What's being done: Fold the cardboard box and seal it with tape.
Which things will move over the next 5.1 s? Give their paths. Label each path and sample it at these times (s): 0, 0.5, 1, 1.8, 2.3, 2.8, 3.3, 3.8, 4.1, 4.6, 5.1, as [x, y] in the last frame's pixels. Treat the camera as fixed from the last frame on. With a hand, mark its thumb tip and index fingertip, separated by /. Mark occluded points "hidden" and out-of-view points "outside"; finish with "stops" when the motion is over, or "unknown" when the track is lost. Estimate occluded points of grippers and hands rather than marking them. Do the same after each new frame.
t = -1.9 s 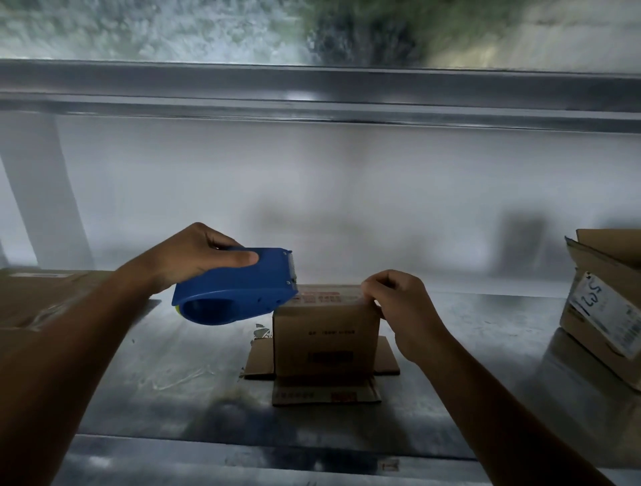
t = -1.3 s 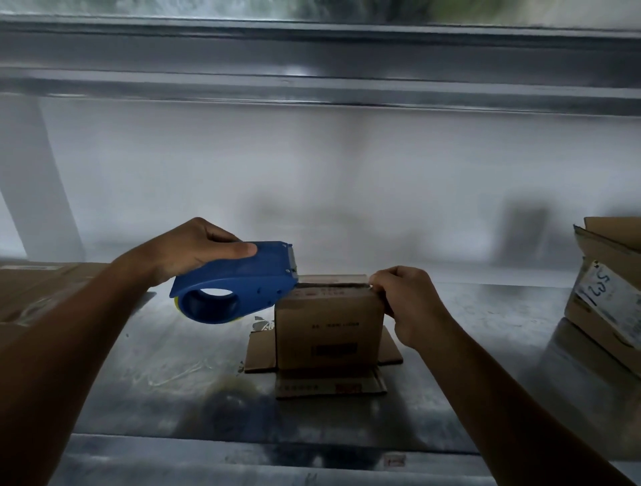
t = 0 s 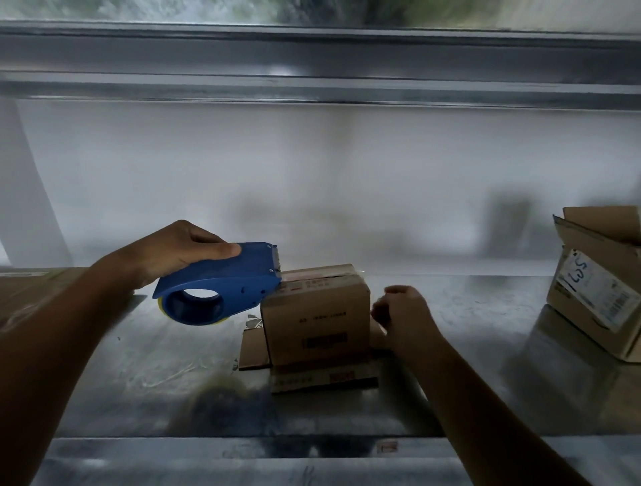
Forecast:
blue tape dispenser: [220, 283] [227, 280] [232, 282] [226, 287] [188, 303] [200, 302] [199, 288] [203, 293] [201, 294] [206, 295] [233, 293]
small cardboard box with red print: [314, 326] [319, 329] [321, 330] [322, 336] [321, 335] [321, 330] [322, 330] [322, 328] [321, 325] [331, 318] [335, 321]
left hand: [241, 245]/[239, 258] [252, 246]/[248, 257] [252, 245]/[250, 260] [247, 247]/[242, 264] [219, 270]/[212, 278] [236, 275]/[223, 282] [225, 262]/[215, 262] [213, 262]/[209, 264] [209, 266]/[202, 263] [218, 270]/[217, 260] [236, 275]/[244, 257]
right hand: [380, 307]/[378, 292] [330, 289]/[344, 245] [309, 293]/[321, 245] [285, 322]/[281, 272] [284, 325]/[274, 268] [284, 322]/[276, 273] [284, 320]/[275, 272] [266, 280]/[287, 282] [269, 286]/[279, 277] [318, 293]/[312, 267] [334, 303]/[318, 278]

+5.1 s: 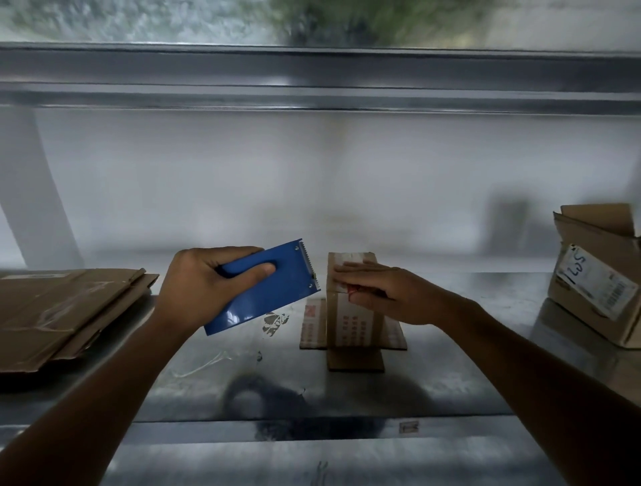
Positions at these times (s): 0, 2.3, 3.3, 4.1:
blue tape dispenser: [263, 285] [306, 280] [282, 271] [223, 233]
left hand: [267, 268]/[271, 252] [277, 274]/[303, 268] [268, 234]/[285, 234] [223, 206]/[228, 198]
right hand: [352, 295]/[335, 273] [331, 280]/[319, 276] [333, 274]/[340, 272] [417, 258]/[422, 261]

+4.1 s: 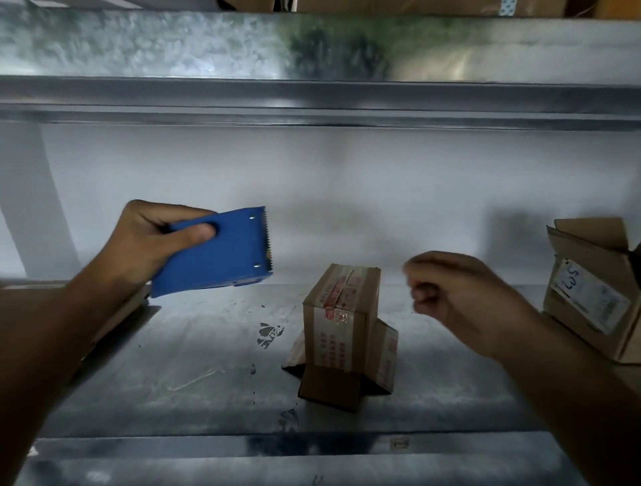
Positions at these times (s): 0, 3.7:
right hand: [406, 276]/[410, 279] [294, 339]/[288, 303]

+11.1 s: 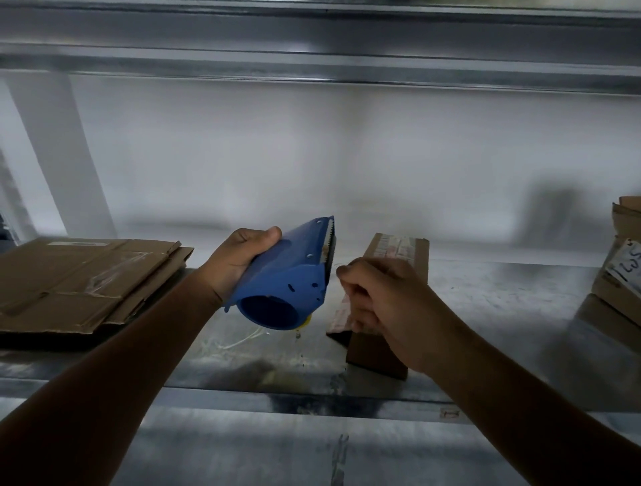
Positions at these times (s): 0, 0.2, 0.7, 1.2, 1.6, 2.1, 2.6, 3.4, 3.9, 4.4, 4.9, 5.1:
blue tape dispenser: [283, 278] [281, 277] [280, 265] [312, 250] [352, 246] [370, 257] [338, 253] [300, 251] [303, 268] stops
left hand: [293, 227]/[281, 264] [283, 229]/[276, 263] [277, 226]/[278, 249] [315, 209]/[311, 231] [357, 202]/[349, 224] [380, 214]/[357, 238] [348, 211]/[329, 239] [320, 215]/[310, 236] [324, 231]/[316, 252] [318, 228]/[322, 246] [310, 223]/[315, 246] [311, 222]/[316, 245]
right hand: [340, 276]/[352, 298] [361, 271]/[382, 290] [410, 279]/[427, 288] [430, 295]/[408, 268] [446, 262]/[407, 280] [472, 277]/[465, 280] [438, 259]/[429, 281] [435, 279]/[437, 299] [424, 284]/[428, 297] [376, 249]/[378, 234] [372, 280]/[368, 252] [372, 283]/[367, 251]

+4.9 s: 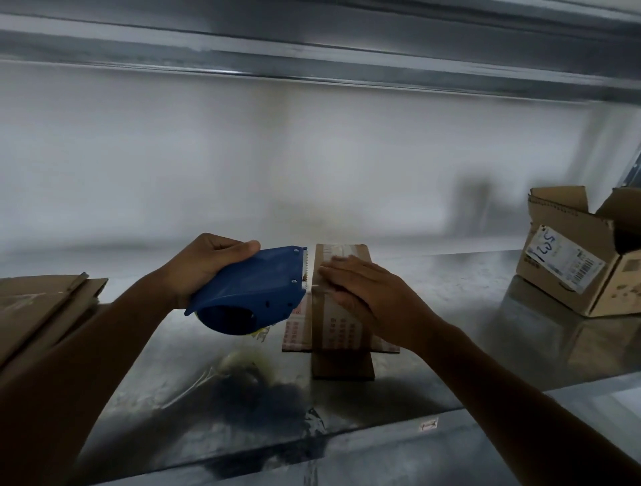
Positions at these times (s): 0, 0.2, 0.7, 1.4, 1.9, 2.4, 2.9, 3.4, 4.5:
blue tape dispenser: [250, 289] [252, 288] [262, 292] [258, 290] [243, 296] [258, 280] [252, 294] [243, 276] [245, 273]
small cardboard box with red print: [340, 309] [341, 309] [347, 310] [345, 310] [345, 311] [346, 308] [347, 308] [346, 307] [375, 307]
left hand: [259, 241]/[265, 265] [259, 240]/[266, 263] [266, 238]/[268, 271] [270, 248]/[264, 272] [263, 268]/[265, 267] [288, 256]/[273, 253] [279, 275]/[255, 267] [252, 245]/[241, 243] [258, 240]/[247, 239]
right hand: [332, 295]/[323, 263] [333, 298]/[322, 262] [332, 310]/[320, 260] [327, 297]/[320, 273] [327, 291]/[319, 269] [322, 287]/[321, 271] [325, 292]/[325, 275] [310, 278]/[317, 261] [369, 282]/[367, 277]

